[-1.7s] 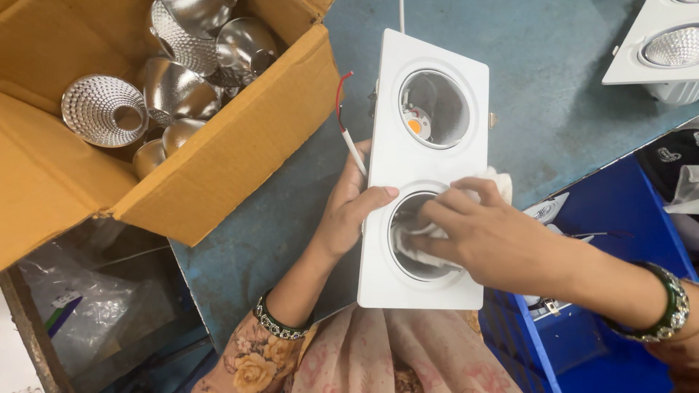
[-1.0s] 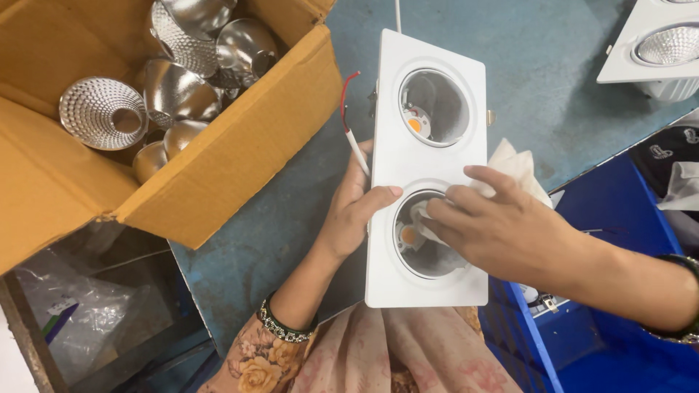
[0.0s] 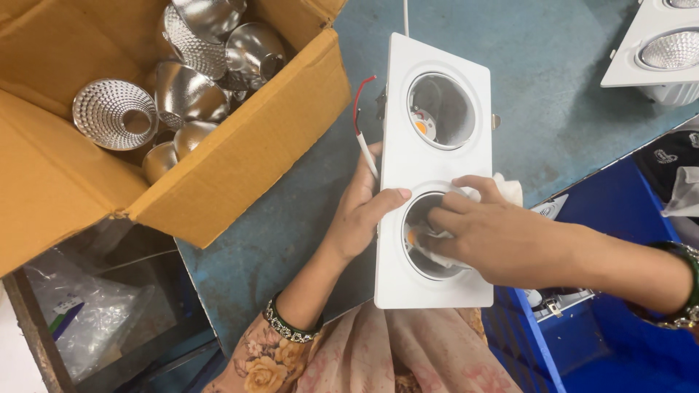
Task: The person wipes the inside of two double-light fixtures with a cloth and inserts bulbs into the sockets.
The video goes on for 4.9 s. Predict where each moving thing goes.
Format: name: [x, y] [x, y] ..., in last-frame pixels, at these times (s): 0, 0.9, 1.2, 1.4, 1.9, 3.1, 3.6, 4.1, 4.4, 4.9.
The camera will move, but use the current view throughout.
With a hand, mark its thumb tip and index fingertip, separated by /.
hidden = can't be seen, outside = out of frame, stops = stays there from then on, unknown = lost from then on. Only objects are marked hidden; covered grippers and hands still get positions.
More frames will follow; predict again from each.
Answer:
white double-light fixture: [438, 177] [432, 177] [431, 176] [432, 176] [433, 175] [420, 183] [419, 186] [423, 186] [426, 184] [432, 181]
white wiping cloth: [472, 214] [470, 225] [481, 216] [484, 218] [500, 204] [547, 188] [477, 116] [479, 107] [493, 87] [505, 89]
left hand: [402, 193]/[397, 143] [393, 193]/[390, 150] [395, 194]/[392, 149] [395, 192]/[392, 147] [398, 194]/[392, 146] [379, 189]/[384, 149] [371, 196]/[378, 155] [376, 201]/[381, 162] [378, 201]/[383, 160] [385, 199]/[389, 159]
right hand: [469, 250]/[416, 240] [470, 256]/[423, 240] [448, 259]/[411, 238] [449, 259]/[408, 237] [457, 253]/[423, 238] [507, 167]/[485, 152] [437, 146]/[407, 136] [441, 151]/[418, 150] [450, 149]/[433, 140] [449, 147]/[418, 127]

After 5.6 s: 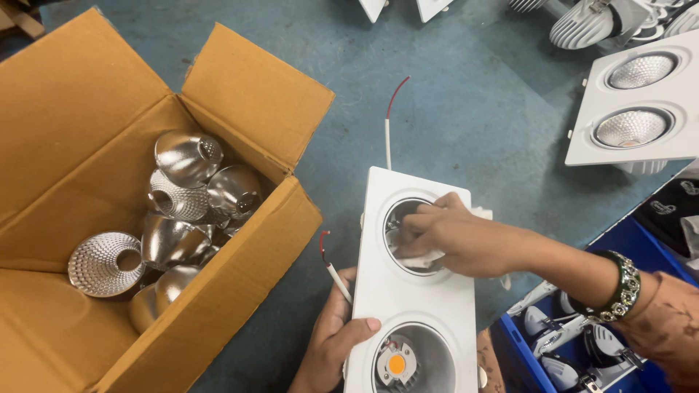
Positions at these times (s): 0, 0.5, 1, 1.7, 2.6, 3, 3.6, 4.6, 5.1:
white double-light fixture: [415, 298] [414, 293] [426, 273] [424, 277] [414, 298] [416, 299] stops
white wiping cloth: [457, 235] [534, 232] [491, 247] stops
silver reflector cup: [188, 157] [188, 157] [188, 157] [201, 145] [422, 389] [411, 383] [412, 378] [415, 383] [418, 391]
left hand: [370, 324]/[371, 272] [369, 313]/[373, 264] [390, 285]/[388, 243] [397, 278]/[394, 237] [369, 310]/[373, 262] [369, 317]/[373, 266] [373, 318]/[374, 265] [374, 323]/[375, 269] [372, 325]/[373, 271]
right hand: [440, 261]/[395, 261] [531, 216]/[527, 198] [496, 139]/[516, 107] [213, 159]/[184, 107] outside outside outside/[434, 385] outside outside

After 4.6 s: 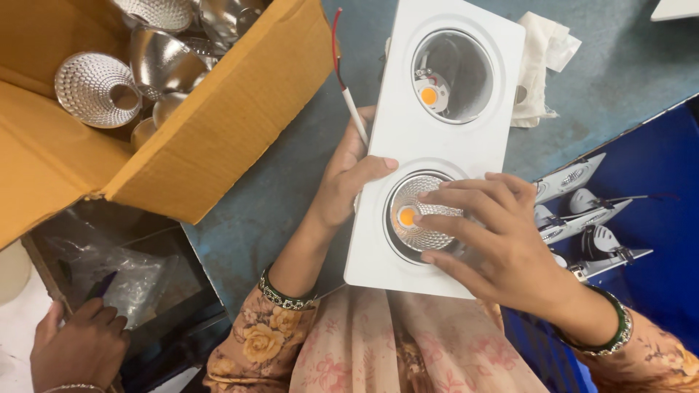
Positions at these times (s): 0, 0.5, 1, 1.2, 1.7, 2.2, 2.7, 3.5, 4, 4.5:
left hand: [387, 161]/[392, 111] [385, 163]/[390, 114] [390, 162]/[395, 111] [389, 161]/[396, 113] [392, 162]/[402, 117] [390, 163]/[429, 158] [383, 166]/[422, 152] [383, 163]/[419, 169] [387, 162]/[428, 169] [394, 170]/[433, 147]
right hand: [430, 258]/[423, 225] [436, 263]/[426, 223] [441, 259]/[410, 214] [452, 265]/[410, 216] [430, 260]/[410, 220] [455, 255]/[405, 221] [465, 238]/[401, 217] [454, 253]/[412, 216] [465, 240]/[420, 236] [466, 247]/[409, 239]

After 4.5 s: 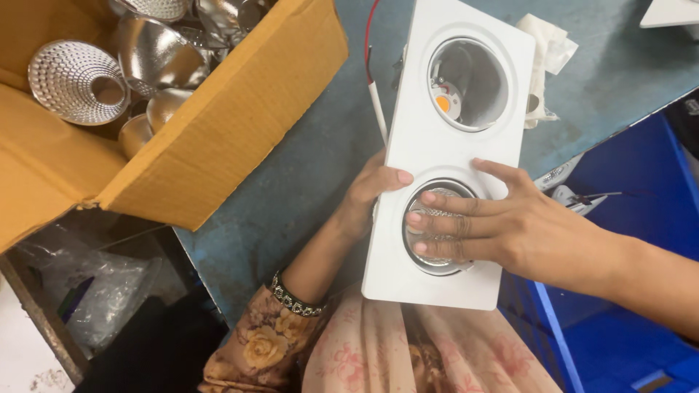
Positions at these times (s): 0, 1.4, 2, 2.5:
white double-light fixture: [452, 153] [441, 149] [451, 140] [460, 138]
silver reflector cup: [441, 225] [436, 218] [446, 207] [446, 207]
left hand: [399, 174]/[435, 150] [395, 169]/[420, 149] [409, 150]/[429, 131] [423, 138]/[441, 127]
right hand: [469, 250]/[415, 242] [466, 271]/[444, 222] [357, 114]/[326, 60] [139, 84]/[151, 39]

